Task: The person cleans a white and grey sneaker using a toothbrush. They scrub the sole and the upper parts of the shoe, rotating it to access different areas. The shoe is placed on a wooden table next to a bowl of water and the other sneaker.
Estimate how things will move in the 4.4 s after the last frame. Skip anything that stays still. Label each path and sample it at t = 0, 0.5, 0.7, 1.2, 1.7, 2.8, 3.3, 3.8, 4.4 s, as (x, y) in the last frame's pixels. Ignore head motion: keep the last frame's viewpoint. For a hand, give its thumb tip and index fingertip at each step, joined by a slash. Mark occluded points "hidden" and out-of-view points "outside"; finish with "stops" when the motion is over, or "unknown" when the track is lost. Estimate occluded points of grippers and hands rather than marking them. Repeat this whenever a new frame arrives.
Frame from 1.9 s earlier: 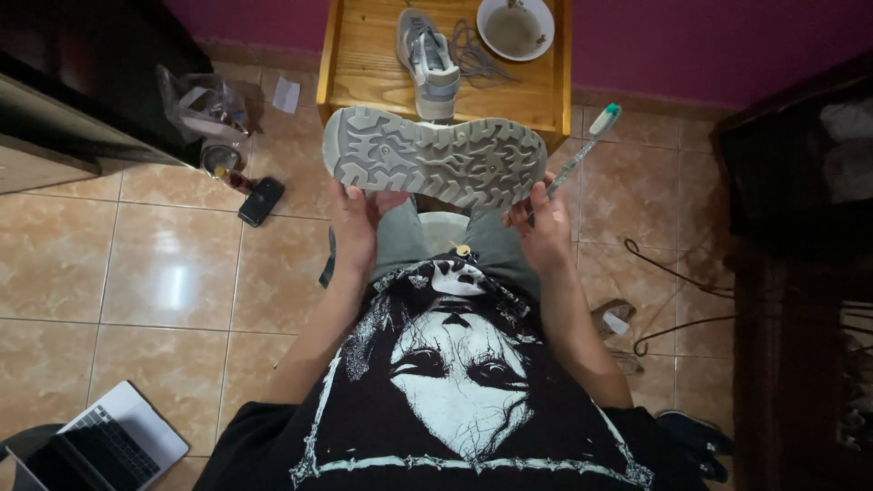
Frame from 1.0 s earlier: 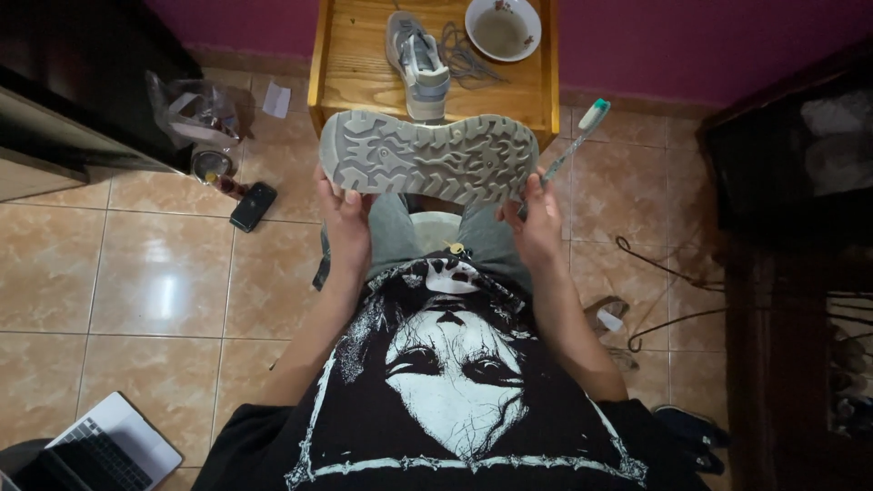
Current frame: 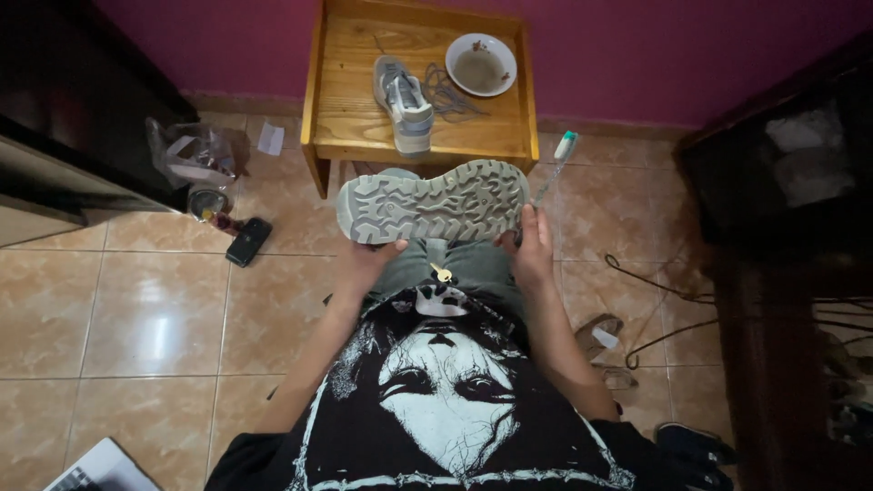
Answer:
white and grey sneaker: (432, 205) (434, 208) (433, 207) (429, 211) (426, 215) (422, 212) (386, 194) (388, 197) (388, 202)
green and white toothbrush: (548, 179) (542, 176) (542, 174) (539, 176) (537, 171) (537, 179) (505, 194) stops
left hand: (412, 249)/(371, 207) (404, 247)/(356, 198) (409, 247)/(356, 196) (413, 251)/(349, 189) (411, 264)/(356, 194) (407, 264)/(338, 200) (398, 261)/(306, 212) (396, 266)/(306, 218) (401, 274)/(312, 222)
right hand: (526, 200)/(529, 200) (524, 204)/(518, 195) (527, 204)/(510, 199) (526, 209)/(503, 213) (524, 208)/(507, 203) (538, 210)/(498, 204) (515, 218)/(492, 202) (513, 216)/(498, 213) (512, 217)/(496, 216)

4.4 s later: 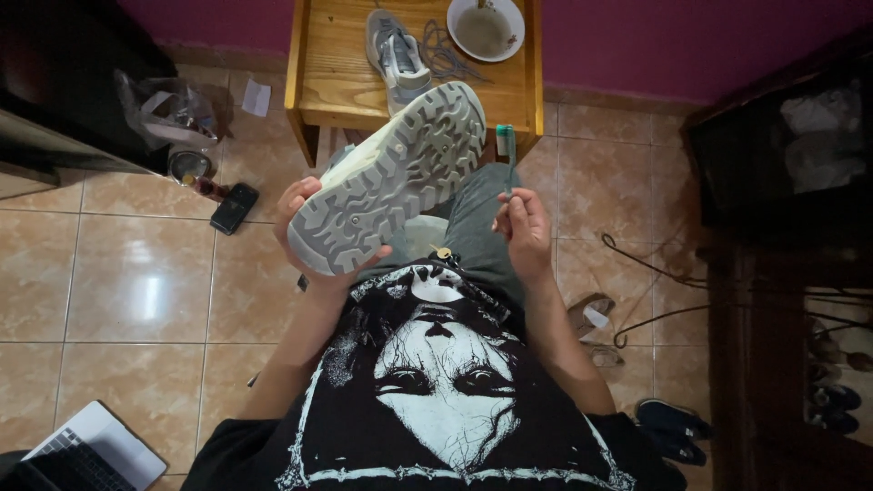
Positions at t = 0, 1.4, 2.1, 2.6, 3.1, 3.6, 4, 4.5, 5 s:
white and grey sneaker: (389, 179) (403, 190) (400, 190) (398, 190) (400, 191) (396, 190) stops
left hand: (400, 256)/(306, 197) (411, 253)/(339, 208) (401, 244)/(337, 205) (392, 243)/(334, 207) (375, 230)/(342, 207) (380, 232)/(355, 212) (384, 234)/(354, 216) (375, 233)/(335, 208) (360, 230)/(331, 209)
right hand: (517, 199)/(500, 197) (512, 200)/(505, 188) (522, 194)/(516, 183) (525, 194)/(520, 183) (518, 197)/(512, 185) (513, 201)/(507, 191) (523, 193)/(517, 181) stops

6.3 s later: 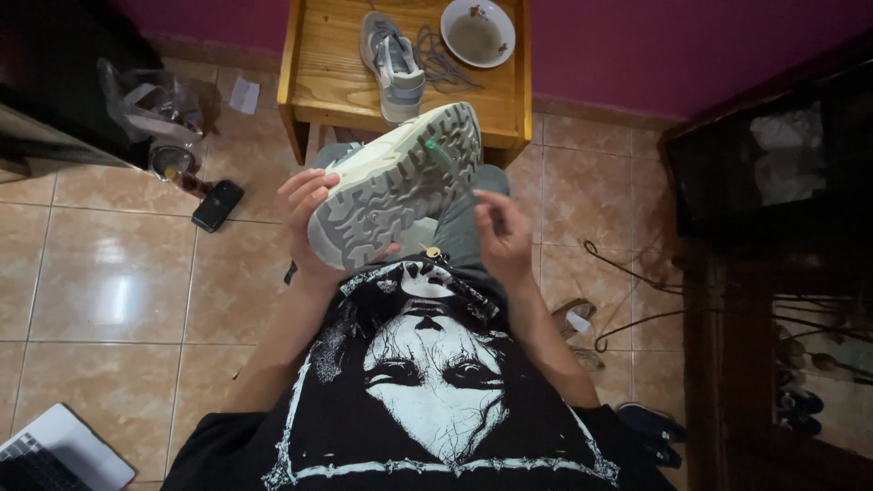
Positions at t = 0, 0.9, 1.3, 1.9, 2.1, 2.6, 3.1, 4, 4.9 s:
green and white toothbrush: (461, 179) (481, 170) (562, 184) (536, 193) (536, 195) (539, 185) (541, 168) (555, 183) (528, 175)
left hand: (403, 247)/(326, 189) (393, 242)/(307, 181) (396, 242)/(307, 176) (410, 249)/(331, 180) (410, 250)/(331, 179) (407, 248)/(326, 177) (411, 248)/(331, 178) (414, 252)/(336, 179) (415, 246)/(341, 181)
right hand: (483, 210)/(480, 197) (494, 204)/(497, 179) (524, 195)/(517, 177) (525, 192)/(527, 168) (522, 191)/(525, 173) (524, 192)/(521, 173) (519, 191)/(512, 175) stops

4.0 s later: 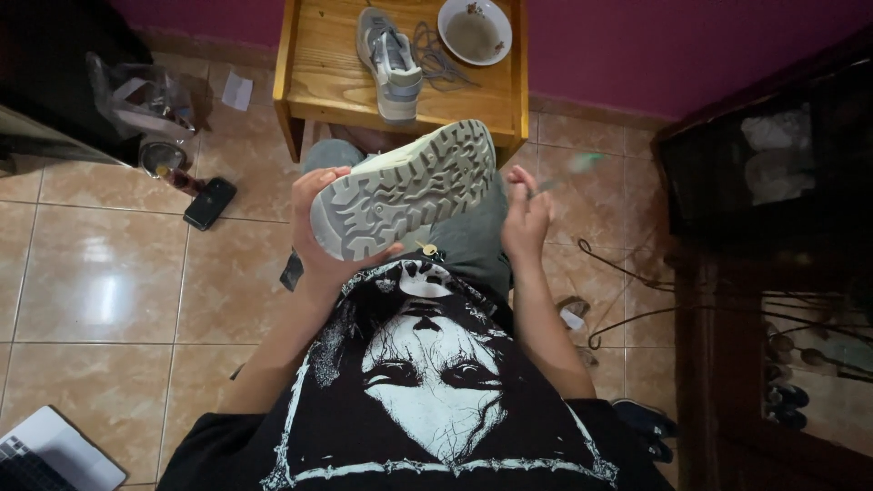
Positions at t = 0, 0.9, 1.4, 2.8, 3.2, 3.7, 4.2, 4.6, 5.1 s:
green and white toothbrush: (554, 181) (527, 173) (567, 182) (554, 190) (549, 186) (534, 189) (508, 172) (502, 172) (500, 174)
right hand: (520, 189)/(513, 172) (516, 189)/(514, 174) (528, 191)/(516, 173) (513, 194)/(496, 185) (509, 193)/(493, 187) (506, 193)/(490, 190) (498, 194)/(488, 205) (509, 195)/(487, 208) (507, 196)/(485, 214)

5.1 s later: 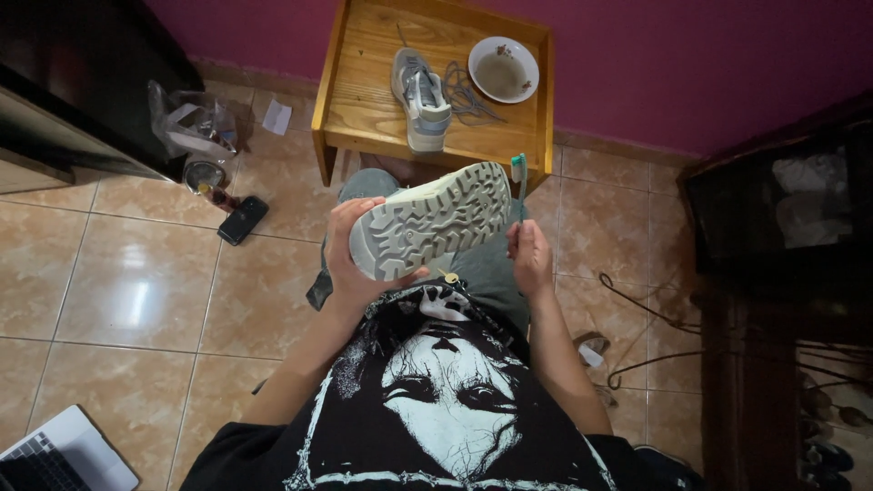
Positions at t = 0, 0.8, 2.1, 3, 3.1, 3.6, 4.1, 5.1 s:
white and grey sneaker: (431, 220) (430, 219) (426, 219) (411, 208) stops
green and white toothbrush: (521, 200) (519, 200) (504, 198) (500, 191) (503, 193) (499, 194) (492, 189) (500, 212)
left hand: (435, 269)/(372, 204) (434, 272)/(371, 204) (431, 267)/(367, 203) (421, 252)/(356, 196) (422, 253)/(356, 196) (423, 253)/(357, 196) (423, 251)/(358, 194) (418, 248)/(353, 193)
right hand: (528, 222)/(506, 239) (526, 222)/(506, 240) (516, 223)/(506, 241) (515, 218)/(508, 236) (522, 216)/(514, 235) (517, 220)/(512, 240) (507, 222)/(498, 238) (504, 243)/(493, 236)

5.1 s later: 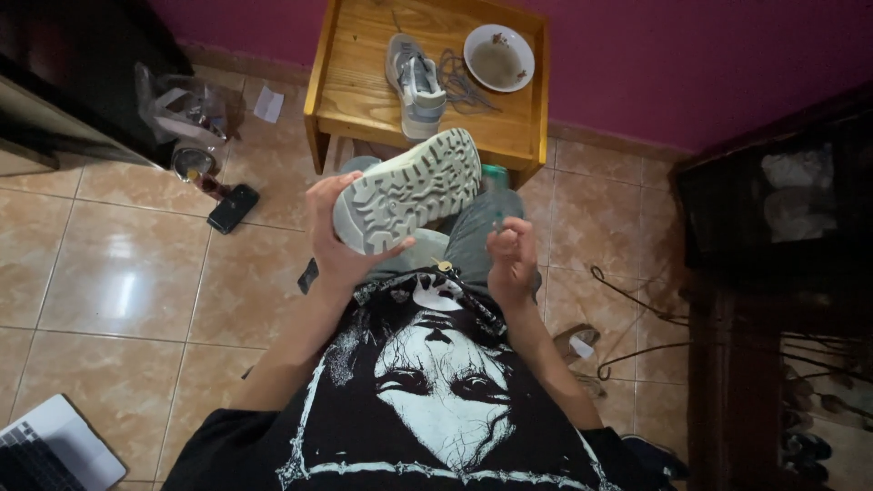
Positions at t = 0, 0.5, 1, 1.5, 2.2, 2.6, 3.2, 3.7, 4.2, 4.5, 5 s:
white and grey sneaker: (408, 191) (404, 187) (400, 181) (412, 187) (430, 170) (411, 169) (409, 173) (411, 179) (417, 181) (423, 188) (428, 194)
green and white toothbrush: (498, 202) (492, 182) (490, 178) (491, 185) (518, 186) (530, 175) (632, 172) (652, 178) (576, 177) (599, 186) (671, 206)
left hand: (416, 236)/(351, 178) (415, 233)/(345, 175) (411, 229)/(335, 175) (420, 242)/(340, 177) (441, 242)/(360, 153) (415, 248)/(325, 146) (403, 240)/(295, 140) (391, 248)/(300, 153) (344, 272)/(262, 187) (410, 251)/(318, 140) (416, 259)/(326, 142)
right hand: (502, 233)/(491, 226) (490, 224)/(482, 215) (498, 224)/(484, 225) (509, 232)/(505, 217) (550, 226)/(548, 206) (566, 216)/(560, 195) (606, 215)/(608, 184) (595, 202)/(592, 176) (594, 191)/(589, 164) (590, 190)/(584, 168) (603, 189)/(601, 162)

